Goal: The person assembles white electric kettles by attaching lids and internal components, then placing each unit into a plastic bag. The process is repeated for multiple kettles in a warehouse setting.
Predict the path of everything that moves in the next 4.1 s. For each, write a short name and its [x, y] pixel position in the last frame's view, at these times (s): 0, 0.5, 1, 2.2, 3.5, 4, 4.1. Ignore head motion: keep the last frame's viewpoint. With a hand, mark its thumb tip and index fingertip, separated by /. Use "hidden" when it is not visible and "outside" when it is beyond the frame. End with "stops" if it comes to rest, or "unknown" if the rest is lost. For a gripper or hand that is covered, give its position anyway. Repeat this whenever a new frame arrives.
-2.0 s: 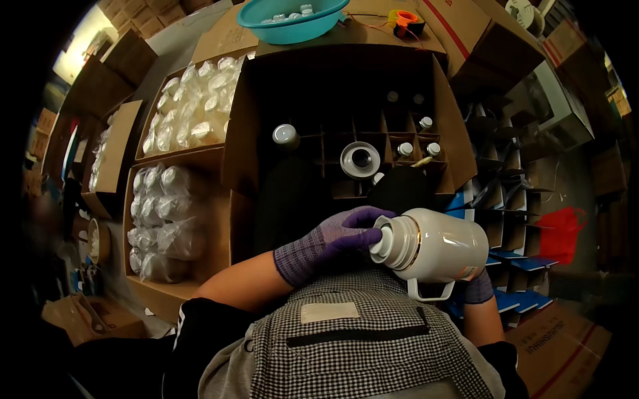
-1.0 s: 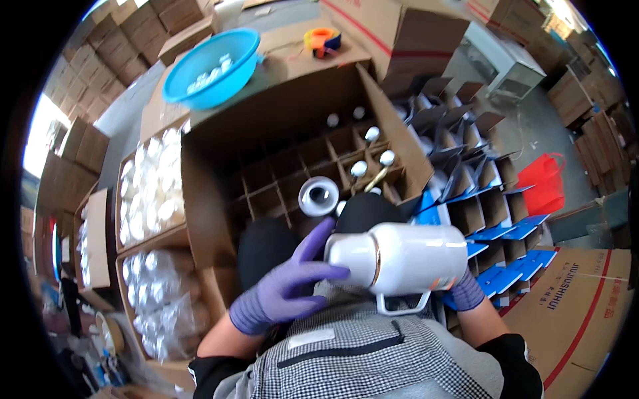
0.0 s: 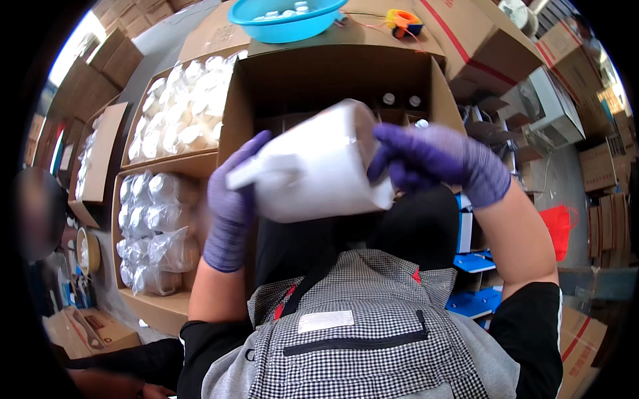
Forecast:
white kettle body with handle: [318, 168] [273, 199] [344, 232] [385, 255] [370, 283] [358, 244] [358, 243]
round white kettle base with black center: [366, 165] [371, 164] [447, 234] [444, 261] [422, 287] [397, 234] [399, 234]
left hand: [250, 160]/[266, 136] [198, 202]/[224, 193] [278, 203]/[302, 197] [347, 219]/[356, 216] [348, 241]/[355, 243] [324, 204]/[340, 212] [328, 202]/[342, 212]
right hand: [378, 139]/[374, 165] [372, 154]/[365, 136] [427, 246]/[458, 209] [439, 280]/[443, 211] [397, 337]/[405, 258] [409, 182]/[415, 163] [413, 181]/[417, 167]

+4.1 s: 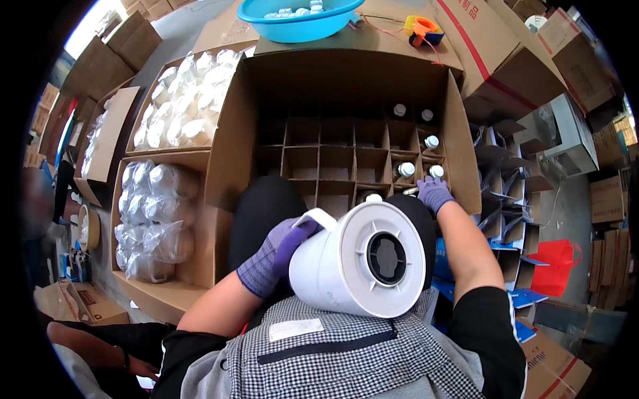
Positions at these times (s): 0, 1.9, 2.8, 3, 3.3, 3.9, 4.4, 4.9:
white kettle body with handle: [341, 262] [361, 312] [365, 301] [373, 277] [343, 210] [354, 230] [351, 238] [348, 240]
round white kettle base with black center: [384, 258] [409, 336] [418, 323] [428, 287] [356, 161] [381, 198] [363, 207] [359, 208]
small yellowish hand tool: [412, 191] hidden [432, 389] [453, 295] [439, 183] hidden hidden hidden
clear plastic bag: [168, 241] [168, 241] [168, 241] [168, 241] [168, 241] [168, 241] [171, 249] [170, 85]
left hand: [312, 219]/[328, 229] [352, 263]/[362, 256] [356, 243]/[364, 249] [330, 238]/[339, 235] [319, 247]/[317, 236] [253, 227]/[260, 224] [151, 244]/[151, 248] [149, 63]/[154, 34]
right hand: [414, 196]/[420, 181] [441, 361]/[431, 364] [431, 355]/[433, 348] [428, 293]/[433, 293] [442, 186]/[442, 177] [386, 167]/[369, 138] [343, 224]/[326, 181] [236, 175]/[230, 119]

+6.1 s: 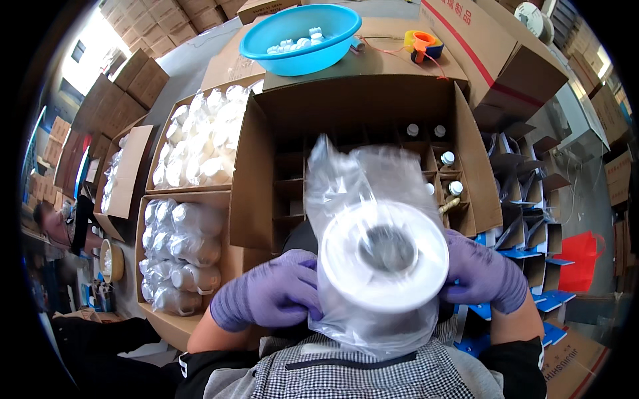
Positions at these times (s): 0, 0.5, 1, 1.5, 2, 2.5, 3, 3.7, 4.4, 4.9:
white kettle body with handle: [379, 284] [367, 256] [543, 249] [568, 234] hidden hidden hidden hidden hidden hidden
clear plastic bag: [374, 239] [346, 262] [542, 256] [574, 232] hidden hidden hidden hidden hidden hidden
white kettle body with handle: [197, 278] [197, 278] hidden hidden hidden [188, 288] [190, 286] [190, 326] [312, 271] [316, 346]
white cup-shaped kettle lid: [179, 276] [179, 276] hidden hidden hidden [181, 285] [184, 279] [265, 210] [334, 176] [334, 176]
round white kettle base with black center: hidden hidden hidden hidden hidden hidden hidden hidden [383, 281] [383, 319]
left hand: [311, 310]/[317, 310] [300, 344]/[307, 344] [270, 304]/[276, 300] [309, 272]/[319, 266] [330, 271]/[342, 263] [200, 288]/[194, 290] [207, 285]/[208, 287] [168, 302]/[180, 312] [293, 321]/[285, 296] [284, 305]/[297, 294]
right hand: [437, 291]/[412, 271] [373, 308]/[363, 285] [556, 278]/[563, 246] [573, 239]/[574, 245] [553, 248]/[553, 247] [491, 222]/[496, 205] [401, 235]/[394, 216] [290, 229]/[270, 188] [386, 241]/[359, 228] [387, 376]/[371, 298]

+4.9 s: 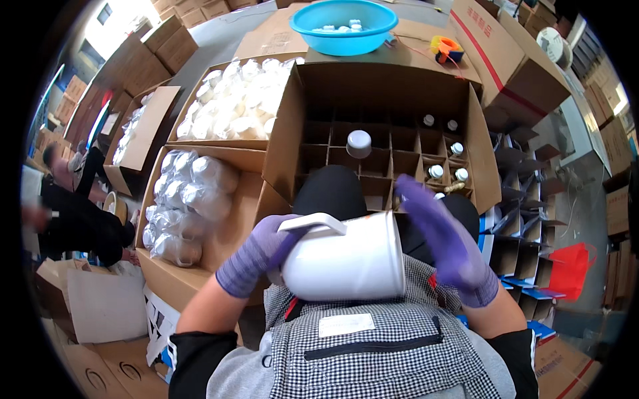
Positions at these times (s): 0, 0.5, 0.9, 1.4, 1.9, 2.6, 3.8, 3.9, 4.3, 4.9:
white kettle body with handle: [341, 259] [339, 258] [356, 262] [332, 267] [300, 244] [303, 214] [290, 246] [265, 244] [246, 235] [270, 236]
round white kettle base with black center: [398, 254] [392, 244] [413, 260] [432, 258] [383, 277] [373, 267] [394, 202] [381, 180] [365, 177] [365, 177]
silver glass liner with white stopper: [434, 174] [434, 174] [434, 174] [434, 174] [434, 174] [434, 174] [434, 174] [434, 174] [426, 168] [444, 150]
left hand: [311, 229]/[322, 226] [304, 238]/[313, 234] [317, 234]/[322, 226] [306, 224]/[317, 226] [370, 239]/[395, 232] [345, 237]/[374, 231] [316, 213]/[335, 213] [299, 207]/[316, 208] [271, 205]/[289, 212] [313, 192]/[328, 185]
right hand: [406, 293]/[397, 209] [393, 277]/[392, 226] [406, 270]/[399, 207] [445, 274]/[417, 209] [395, 279]/[398, 247] [385, 275]/[383, 244] [393, 212]/[398, 190] [378, 187]/[388, 172] [409, 168]/[416, 161] [461, 146]/[464, 141]

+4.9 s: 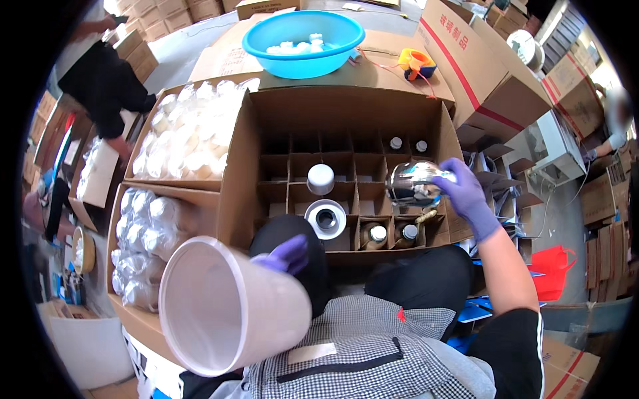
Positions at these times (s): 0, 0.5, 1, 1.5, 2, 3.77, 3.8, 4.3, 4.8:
white kettle body with handle: [235, 307] [277, 342] [337, 344] [417, 323] [444, 331] hidden hidden hidden hidden
white cup-shaped kettle lid: [321, 179] [321, 179] [321, 179] [321, 179] [321, 179] [412, 291] [413, 293] [376, 298] [367, 331]
silver glass liner with white stopper: [415, 185] [362, 353] [436, 320] [429, 323] [422, 325] hidden hidden hidden hidden
left hand: [273, 256]/[289, 244] [268, 316]/[290, 295] [296, 283]/[312, 276] [393, 311]/[389, 281] [433, 381]/[451, 323] [379, 321]/[401, 258] [383, 315]/[394, 252] [371, 328]/[364, 258] [348, 343]/[377, 312]
right hand: [434, 182]/[437, 174] [395, 333]/[409, 284] [460, 319]/[453, 285] [442, 340]/[458, 294] [438, 317]/[444, 284] unknown

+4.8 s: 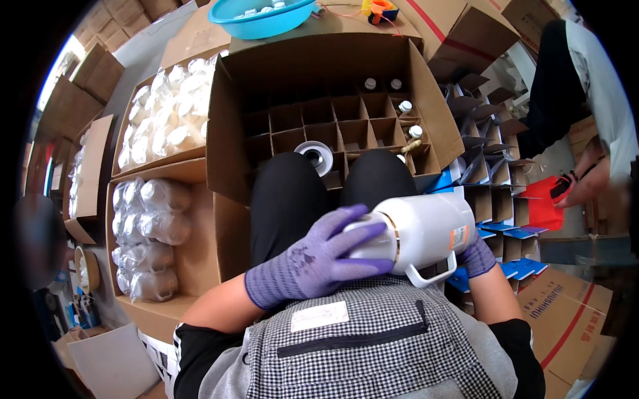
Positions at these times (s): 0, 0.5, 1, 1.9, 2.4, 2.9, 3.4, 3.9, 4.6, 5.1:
white kettle body with handle: hidden [416, 228] [414, 224] [259, 222] [342, 244] [354, 282] [369, 234] [364, 250] [379, 249] [370, 245]
white cup-shaped kettle lid: [367, 239] [353, 231] [346, 226] hidden hidden [279, 286] hidden hidden hidden hidden
round white kettle base with black center: [313, 158] [313, 158] [313, 158] [336, 139] [426, 199] [422, 296] [439, 225] [429, 250] [445, 242] [421, 234]
silver glass liner with white stopper: hidden hidden hidden [271, 220] [386, 234] hidden hidden hidden hidden hidden
left hand: [353, 267]/[373, 215] [345, 264]/[349, 198] [355, 265]/[374, 225] [186, 225]/[220, 215] [282, 223]/[294, 213] [333, 247]/[345, 226] [303, 205]/[313, 194] [307, 206]/[315, 201] [333, 208]/[341, 207] [342, 204]/[351, 208]

